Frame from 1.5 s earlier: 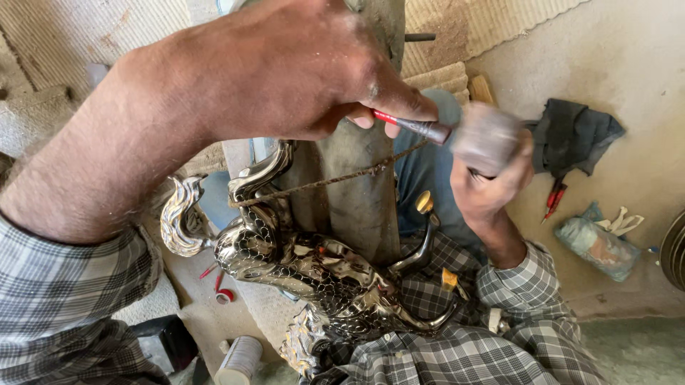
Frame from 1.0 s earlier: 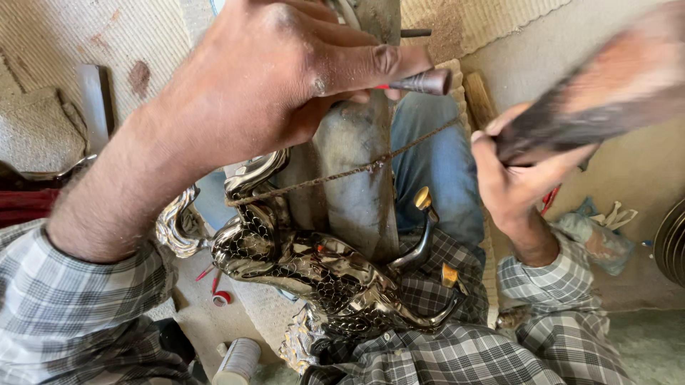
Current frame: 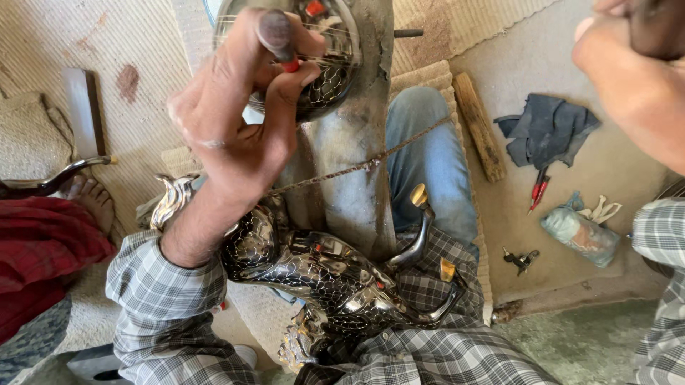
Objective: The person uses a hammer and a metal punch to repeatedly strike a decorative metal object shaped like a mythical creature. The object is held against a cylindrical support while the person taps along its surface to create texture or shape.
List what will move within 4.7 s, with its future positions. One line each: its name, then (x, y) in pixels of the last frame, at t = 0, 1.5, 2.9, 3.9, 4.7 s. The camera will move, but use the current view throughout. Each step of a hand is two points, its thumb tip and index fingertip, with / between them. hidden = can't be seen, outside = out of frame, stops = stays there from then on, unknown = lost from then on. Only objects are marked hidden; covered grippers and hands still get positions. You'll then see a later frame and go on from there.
metal punch with red band: (284, 53) (377, 66) (397, 89) hidden hidden
dark wooden bar mallet: (655, 27) (495, 64) (494, 88) (402, 64) (426, 63)
left hand: (289, 58)/(276, 20) (351, 76)/(389, 29) (350, 95)/(399, 72) (286, 95)/(262, 101) (291, 82)/(266, 44)
right hand: (597, 42)/(604, 34) (539, 105)/(618, 53) (509, 120)/(591, 90) (539, 109)/(522, 57) (555, 112)/(570, 62)

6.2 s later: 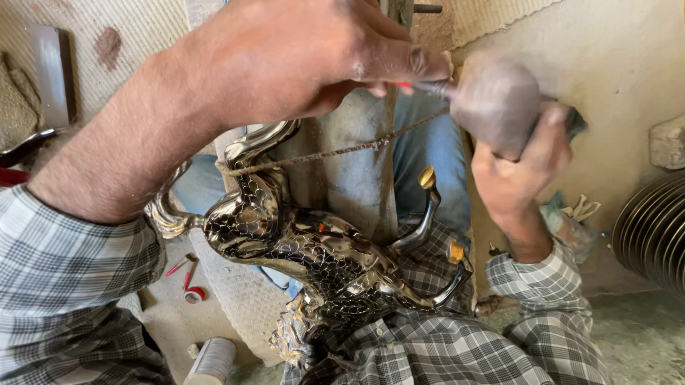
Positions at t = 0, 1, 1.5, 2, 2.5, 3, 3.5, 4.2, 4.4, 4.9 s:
metal punch with red band: (417, 86) (398, 69) (364, 72) (350, 53) (396, 79) (400, 68) (310, 5) (339, 64) (374, 83) (405, 113)
dark wooden bar mallet: (498, 105) (626, 121) (491, 75) (505, 65) (486, 92) (655, 126) (558, 118) (664, 121) (570, 95) (505, 120)
left hand: (352, 91)/(449, 68) (333, 68)/(390, 51) (345, 67)/(346, 62) (348, 59)/(340, 52) (348, 75)/(395, 59) (356, 74)/(399, 46) (331, 30)/outside (337, 72)/(336, 45) (338, 79)/(379, 55) (349, 93)/(422, 85)
right hand: (498, 124)/(580, 125) (529, 126)/(659, 124) (557, 92)/(581, 69) (575, 85)/(619, 56) (533, 120)/(596, 99) (548, 123)/(647, 111) (492, 146)/(542, 117) (547, 119)/(649, 104) (531, 115)/(594, 97) (518, 143)/(579, 135)

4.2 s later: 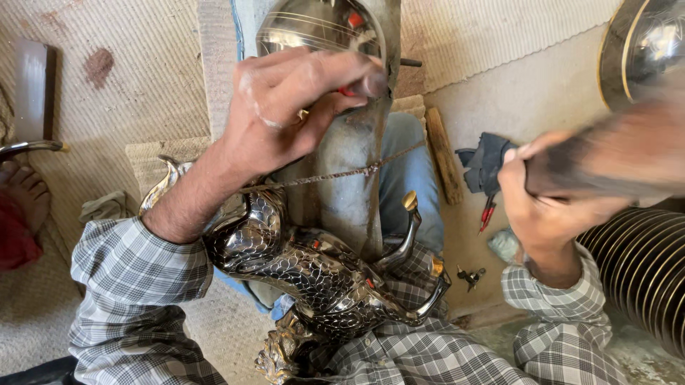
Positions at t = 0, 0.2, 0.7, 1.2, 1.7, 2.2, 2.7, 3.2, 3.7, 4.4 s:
metal punch with red band: (358, 89) (384, 108) (409, 137) (408, 134) (418, 140) (334, 87) (321, 105) (356, 95) (377, 114) (420, 140)
dark wooden bar mallet: (610, 160) (541, 134) (481, 150) (533, 174) (505, 157) (504, 112) (469, 112) (477, 83) (472, 121) (565, 176)
left hand: (352, 95)/(361, 73) (348, 101)/(395, 85) (358, 114)/(428, 114) (373, 138)/(451, 130) (367, 125)/(441, 123) (345, 97)/(338, 64) (338, 122)/(316, 87) (350, 98)/(356, 66) (355, 110)/(392, 91) (365, 124)/(438, 122)
right hand: (518, 152)/(604, 146) (505, 148)/(564, 137) (489, 171)/(543, 167) (474, 175)/(546, 172) (486, 169)/(557, 157) (508, 139)/(554, 127) (563, 124)/(543, 116) (559, 111)/(555, 71) (550, 132)/(620, 107) (485, 161)/(545, 146)

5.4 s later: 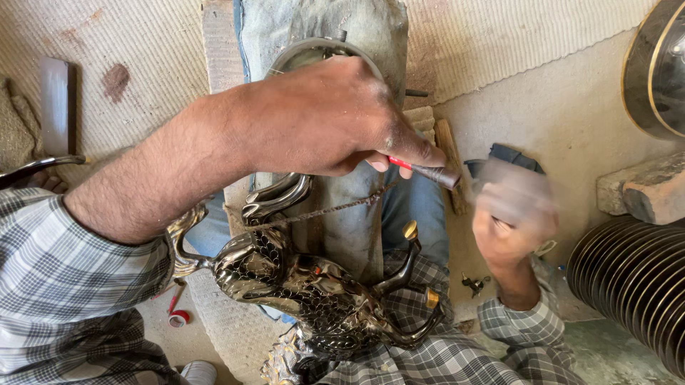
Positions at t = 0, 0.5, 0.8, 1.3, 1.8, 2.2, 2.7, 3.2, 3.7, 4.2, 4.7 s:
metal punch with red band: (417, 168) (398, 134) (368, 130) (329, 126) (318, 121) (356, 121) (406, 122) (430, 148) (429, 167) (428, 156) (429, 165)
dark wooden bar mallet: (514, 192) (565, 156) (465, 129) (466, 108) (447, 83) (392, 118) (488, 103) (566, 169) (544, 217) (528, 177) (571, 225)
left hand: (381, 163)/(457, 164) (360, 143)/(419, 109) (347, 128)/(382, 97) (343, 133)/(328, 116) (338, 129)/(306, 108) (326, 150)/(294, 131) (373, 124)/(415, 106) (365, 144)/(459, 140) (377, 160)/(453, 160) (397, 161)/(446, 146) (392, 167)/(456, 160)
right hand: (491, 196)/(511, 203) (513, 171)/(572, 145) (529, 144)/(549, 121) (566, 138)/(546, 114) (562, 119)/(524, 63) (537, 122)/(474, 83) (530, 146)/(562, 90) (476, 182)/(555, 161) (485, 191)/(520, 191) (470, 191)/(546, 181) (488, 184)/(568, 186)

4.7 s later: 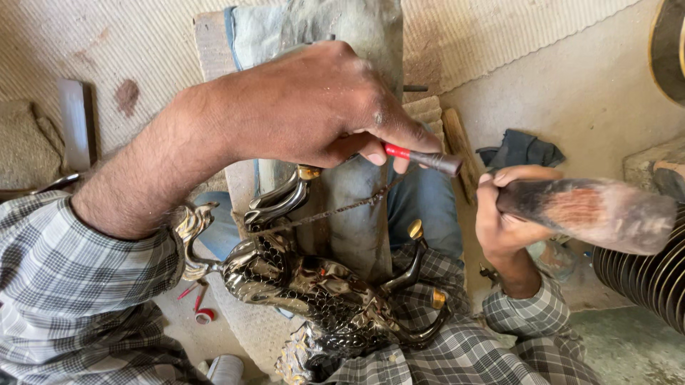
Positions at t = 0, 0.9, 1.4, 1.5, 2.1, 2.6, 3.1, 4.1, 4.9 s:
metal punch with red band: (417, 157) (385, 119) (341, 114) (308, 94) (304, 95) (300, 96) (318, 100) (354, 108) (395, 113)
dark wooden bar mallet: (583, 211) (485, 108) (454, 77) (461, 61) (395, 72) (458, 33) (447, 72) (479, 76) (564, 103)
left hand: (381, 161)/(445, 150) (339, 129)/(396, 87) (345, 106)/(343, 79) (332, 106)/(300, 66) (318, 135)/(303, 113) (328, 107)/(285, 69) (350, 117)/(345, 96) (351, 125)/(370, 78) (352, 122)/(400, 84)
right hand: (493, 172)/(574, 169) (539, 138)/(565, 108) (541, 126)/(535, 52) (549, 107)/(536, 32) (538, 100)/(515, 27) (554, 104)/(546, 21) (547, 110)/(552, 27) (572, 132)/(574, 58) (546, 146)/(598, 96)

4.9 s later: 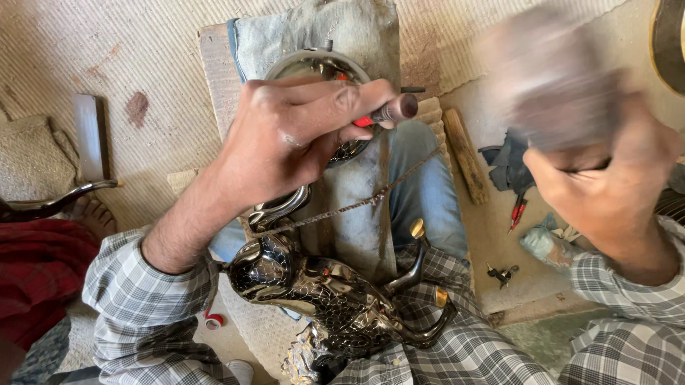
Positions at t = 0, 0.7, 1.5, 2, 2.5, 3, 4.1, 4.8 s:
metal punch with red band: (381, 113) (402, 115) (123, 158) (163, 265) (180, 319) (176, 362) (147, 361) (270, 144)
dark wooden bar mallet: (557, 91) (592, 94) (463, 176) (436, 195) (436, 195) (436, 195) (436, 195) (432, 175)
engraved metal horse statue on ball base: (329, 294) (329, 294) (329, 294) (265, 320) (244, 380) (261, 372) (278, 330) (300, 317)
left hand: (339, 125)/(382, 84) (344, 126)/(412, 88) (124, 162)/(145, 164) (116, 225)/(149, 213) (139, 282)/(164, 269) (140, 337)/(162, 313) (118, 335)/(137, 305) (279, 164)/(261, 129)
right hand: (541, 135)/(589, 82) (539, 135)/(596, 89) (453, 199)/(474, 175) (417, 279)/(402, 257) (421, 322)/(409, 305) (413, 285)/(402, 286) (386, 289)/(379, 257) (431, 226)/(446, 207)

